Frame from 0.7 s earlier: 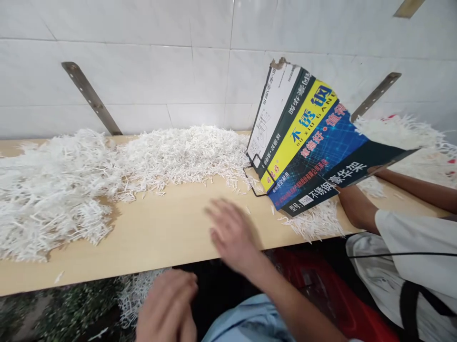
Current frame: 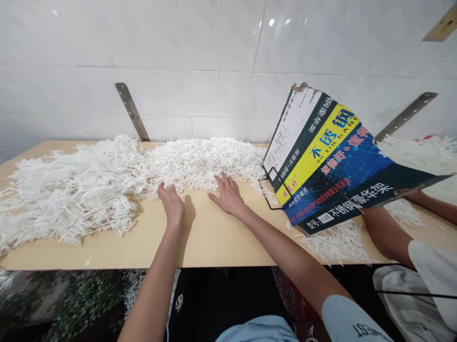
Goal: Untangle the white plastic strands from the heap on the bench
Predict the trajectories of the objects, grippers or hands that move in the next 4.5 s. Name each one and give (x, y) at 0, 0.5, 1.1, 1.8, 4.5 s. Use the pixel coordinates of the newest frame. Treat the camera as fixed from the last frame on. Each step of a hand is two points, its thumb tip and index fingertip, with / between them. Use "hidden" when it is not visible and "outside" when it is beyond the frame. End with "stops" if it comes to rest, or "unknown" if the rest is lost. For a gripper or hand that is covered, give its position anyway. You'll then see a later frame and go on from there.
left hand: (170, 186)/(164, 180) (178, 174)/(181, 171) (173, 178)/(175, 171) (179, 177)/(182, 170) (137, 141)/(141, 144)
right hand: (210, 192)/(217, 175) (188, 192)/(182, 177) (182, 180)/(177, 173) (204, 139)/(210, 127) (206, 222)/(202, 213)

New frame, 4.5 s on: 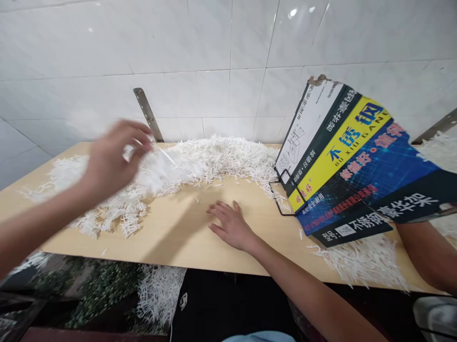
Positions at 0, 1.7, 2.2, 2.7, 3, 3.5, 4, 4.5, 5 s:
large branched white plastic sprig: (159, 171) (252, 235) (250, 238) (250, 238) (251, 241) (250, 228) (254, 221) stops
small branched white plastic sprig: (149, 179) (180, 214) (151, 173) hidden hidden hidden hidden hidden hidden
left hand: (144, 142)/(148, 145) (171, 207)/(182, 194) (132, 146)/(135, 137) (132, 167)/(138, 158) (230, 228)/(235, 216) (233, 197)/(234, 194) (229, 194)/(230, 199) (223, 185)/(226, 182) (233, 199)/(227, 207)
right hand: (211, 223)/(208, 214) (273, 227)/(261, 214) (243, 230)/(239, 221) (243, 229)/(238, 221) (243, 229)/(238, 221) (253, 206)/(250, 198) (233, 198)/(234, 202) (237, 191)/(241, 199) (234, 195)/(238, 204)

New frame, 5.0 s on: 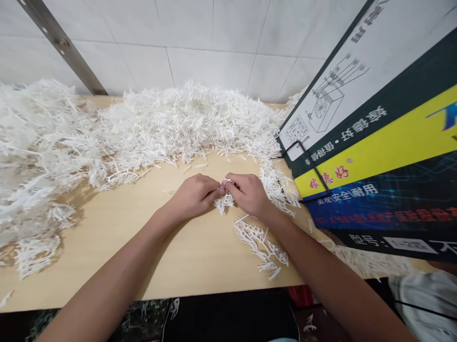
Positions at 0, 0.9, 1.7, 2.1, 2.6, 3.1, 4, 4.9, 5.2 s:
large branched white plastic sprig: (251, 217) (259, 209) (255, 212) (255, 214) (258, 211) (254, 215) (253, 214) (257, 214) (257, 215)
left hand: (224, 189)/(213, 200) (220, 188)/(206, 204) (217, 187)/(223, 182) (220, 181)/(220, 181) (218, 186)/(212, 200) (216, 184)/(213, 195) (206, 174)/(206, 182) (217, 177)/(220, 163) (216, 187)/(221, 191)
right hand: (224, 182)/(229, 193) (239, 163)/(238, 175) (231, 171)/(229, 173) (223, 187)/(221, 188) (236, 175)/(240, 184) (224, 186)/(224, 189) (233, 181)/(231, 182) (232, 177)/(231, 179) (228, 181)/(228, 184)

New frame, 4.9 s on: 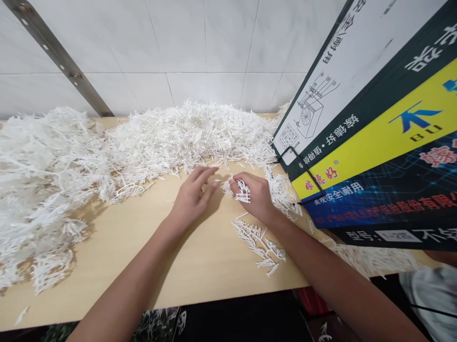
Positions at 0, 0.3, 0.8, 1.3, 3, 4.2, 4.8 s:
left hand: (217, 184)/(218, 171) (217, 194)/(222, 197) (213, 185)/(219, 171) (216, 197)/(219, 205) (239, 209)/(232, 225) (225, 190)/(220, 184) (213, 198)/(216, 204)
right hand: (231, 183)/(230, 186) (227, 187)/(227, 190) (237, 175)/(237, 179) (245, 171)/(244, 177) (250, 165)/(245, 170) (216, 192)/(212, 180) (224, 189)/(227, 195)

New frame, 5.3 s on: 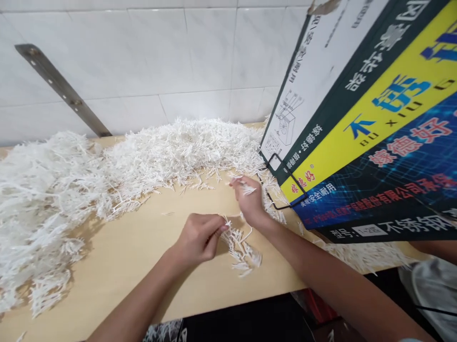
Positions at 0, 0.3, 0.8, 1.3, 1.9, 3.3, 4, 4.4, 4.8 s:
left hand: (218, 218)/(215, 230) (208, 193)/(210, 197) (211, 200)/(205, 213) (220, 201)/(213, 216) (214, 194)/(218, 197) (212, 202)/(210, 211) (198, 197)/(208, 184) (225, 309)/(236, 253) (211, 178)/(206, 163)

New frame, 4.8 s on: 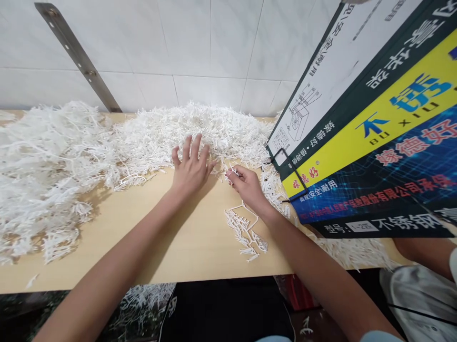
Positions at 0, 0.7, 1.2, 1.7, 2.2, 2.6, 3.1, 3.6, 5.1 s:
large branched white plastic sprig: (248, 206) (246, 207) (246, 208) (247, 205) (246, 205) (244, 206) (247, 215) (247, 264) (212, 277)
left hand: (216, 165)/(213, 150) (233, 179)/(228, 185) (229, 179)/(220, 191) (217, 173)/(215, 183) (228, 180)/(218, 192) (207, 164)/(211, 160) (243, 191)/(242, 170) (255, 242)/(250, 250) (215, 235)/(220, 227)
right hand: (226, 172)/(230, 182) (225, 177)/(224, 180) (231, 172)/(233, 181) (238, 164)/(241, 175) (239, 162)/(241, 173) (234, 163)/(229, 172) (243, 165)/(236, 167) (309, 165)/(276, 175) (232, 257)/(229, 259)

